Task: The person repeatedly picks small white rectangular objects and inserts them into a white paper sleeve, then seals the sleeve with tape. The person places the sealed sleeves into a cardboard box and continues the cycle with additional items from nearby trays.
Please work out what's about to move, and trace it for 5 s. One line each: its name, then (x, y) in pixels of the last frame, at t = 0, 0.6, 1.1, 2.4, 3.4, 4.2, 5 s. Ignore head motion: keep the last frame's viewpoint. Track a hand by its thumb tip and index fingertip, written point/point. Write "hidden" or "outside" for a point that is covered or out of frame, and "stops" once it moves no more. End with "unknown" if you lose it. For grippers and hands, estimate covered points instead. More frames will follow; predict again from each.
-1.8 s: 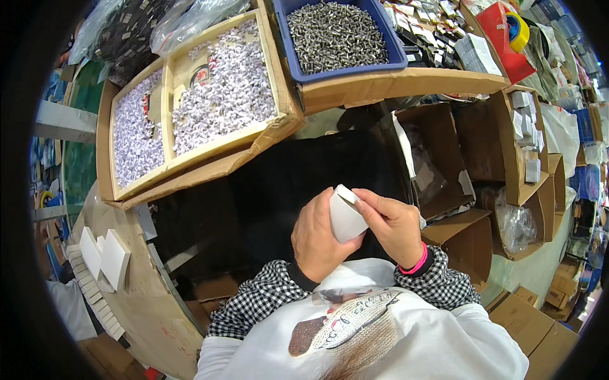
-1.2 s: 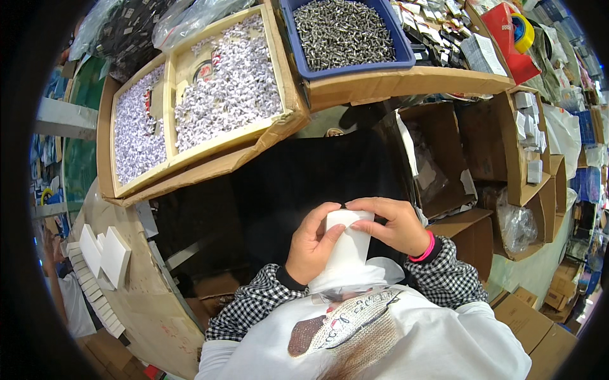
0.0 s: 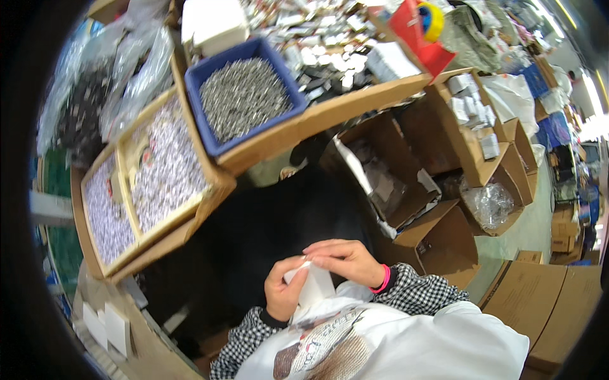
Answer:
small white cardboard box: (312, 283) (307, 280) (304, 277) (311, 272) (315, 279) (217, 296) (140, 351)
right hand: (316, 261)/(308, 256) (444, 42)/(436, 47) (457, 44)/(446, 52) (316, 255)/(314, 235) (307, 273)/(311, 255) (232, 295)/(209, 278) (229, 41)/(245, 41)

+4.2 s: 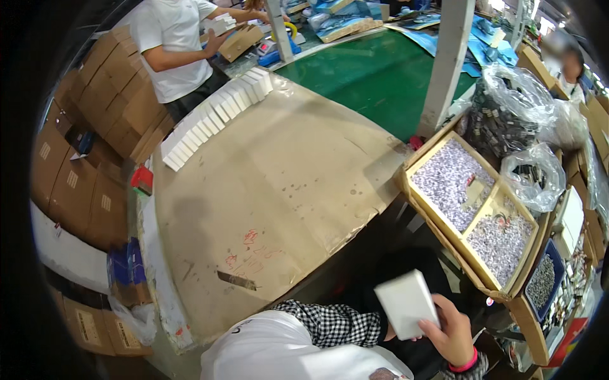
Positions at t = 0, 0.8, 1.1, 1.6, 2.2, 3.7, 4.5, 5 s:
small white cardboard box: (407, 304) (295, 199) stops
small white cardboard box: (572, 215) (572, 215) (569, 211) (552, 269) (464, 352) (471, 332) (448, 349) (441, 352)
left hand: (426, 303)/(444, 305) (417, 314)/(418, 316) (413, 312)/(414, 314) (451, 322)/(469, 313) (424, 366)/(481, 325) (448, 348)/(470, 316) (440, 341)/(450, 327) (425, 347)/(444, 331)
right hand: (423, 321)/(429, 298) (562, 249)/(560, 254) (564, 237)/(561, 250) (549, 313)/(540, 321) (486, 355)/(491, 337) (468, 340)/(471, 332) (452, 354)/(465, 339) (440, 356)/(451, 347)

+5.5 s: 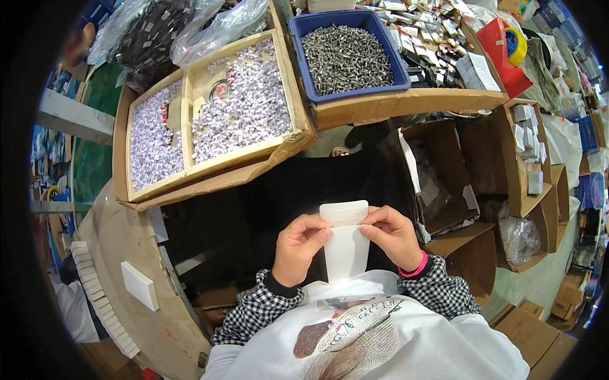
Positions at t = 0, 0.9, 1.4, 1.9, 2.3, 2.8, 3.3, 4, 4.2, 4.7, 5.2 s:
small white cardboard box: (345, 244) (357, 256) (355, 270) (354, 271) (355, 262) (347, 270) (341, 259) (336, 256) (336, 259) (336, 259) (326, 248)
left hand: (330, 233)/(328, 224) (349, 241)/(344, 222) (342, 260)/(386, 246) (334, 264)/(382, 254) (342, 246)/(345, 220) (332, 260)/(335, 241) (325, 239)/(322, 229) (322, 234)/(319, 225) (324, 237)/(322, 226) (325, 234)/(324, 224) (317, 235)/(303, 216)
right hand: (363, 231)/(361, 218) (372, 242)/(367, 227) (373, 249)/(363, 236) (374, 256)/(362, 238) (365, 248)/(359, 226) (364, 256)/(362, 239) (402, 204)/(398, 188) (520, 69)/(510, 72) (525, 65)/(516, 63) (525, 88)/(516, 87) (517, 90)/(511, 86)

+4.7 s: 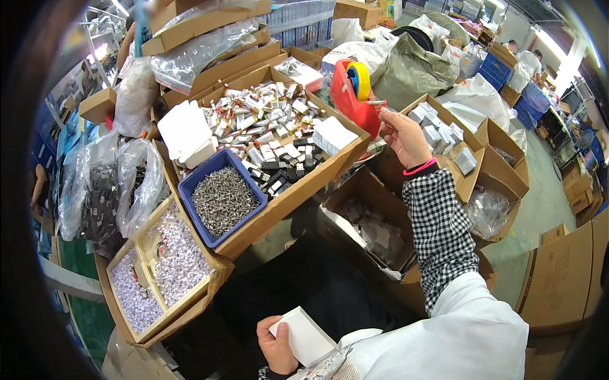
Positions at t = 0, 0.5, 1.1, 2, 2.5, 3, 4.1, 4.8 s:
small white cardboard box: (304, 337) (291, 333) (291, 322) (288, 325) (283, 329) (316, 320) (309, 313) (310, 314)
printed paper slip: hidden hidden hidden hidden hidden hidden (333, 138) (344, 126)
left hand: (286, 324)/(281, 317) (279, 327)/(262, 318) (295, 324)/(278, 315) (290, 329)/(275, 317) (272, 320)/(263, 312) (325, 350)/(298, 305) (323, 332)/(303, 300) (328, 333)/(305, 299)
right hand: (386, 109)/(380, 113) (382, 116)/(376, 115) (296, 314)/(289, 296) (284, 317)/(282, 303) (284, 328)/(283, 314) (306, 317)/(300, 306) (338, 135)/(323, 123) (342, 110)/(344, 107)

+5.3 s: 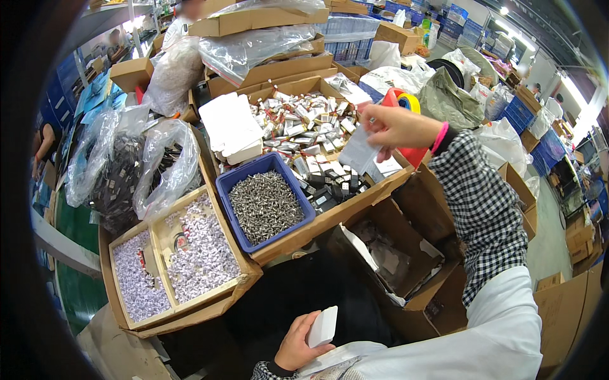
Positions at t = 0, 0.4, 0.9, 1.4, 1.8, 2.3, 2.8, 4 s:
small white cardboard box: (323, 328) (318, 328) (315, 328) (319, 327) (314, 328) (300, 322) (307, 332) (301, 335)
printed paper slip: (359, 150) (327, 159) (324, 167) (329, 172) (324, 173) (315, 206) (300, 316) hidden
left hand: (336, 347)/(319, 312) (332, 346)/(313, 312) (332, 346)/(313, 312) (333, 347)/(316, 311) (330, 347)/(311, 311) (300, 337)/(299, 302) (312, 330)/(317, 312) (291, 351)/(318, 315)
right hand: (373, 140)/(366, 129) (333, 162)/(334, 150) (333, 173)/(328, 157) (337, 179)/(335, 170) (329, 185)/(329, 170) (333, 207)/(319, 193) (321, 308)/(304, 305) (273, 260)/(263, 254)

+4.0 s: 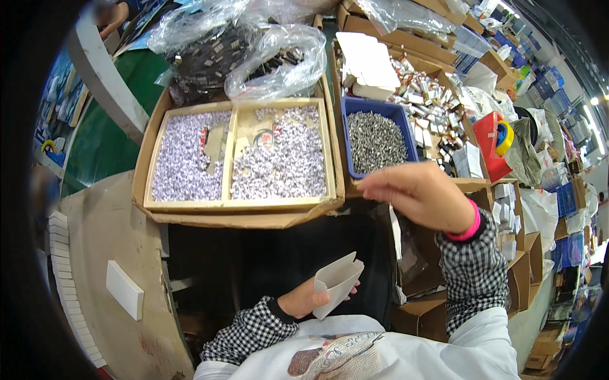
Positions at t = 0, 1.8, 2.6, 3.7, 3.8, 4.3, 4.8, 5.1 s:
small white cardboard box: (336, 284) (310, 270) (300, 266) (294, 263) (292, 261) (289, 260) (271, 257) (285, 265)
left hand: (327, 296)/(354, 271) (283, 267)/(326, 256) (275, 280)/(318, 236) (261, 277)/(309, 241) (259, 276)/(307, 240) (256, 271)/(308, 243) (236, 269)/(289, 233) (253, 269)/(306, 236)
right hand: (376, 194)/(367, 185) (295, 55)/(293, 51) (313, 245)/(294, 235) (258, 144)/(261, 138) (259, 137)/(262, 133) (218, 160)/(219, 153) (224, 170)/(225, 165) (279, 251)/(279, 242)

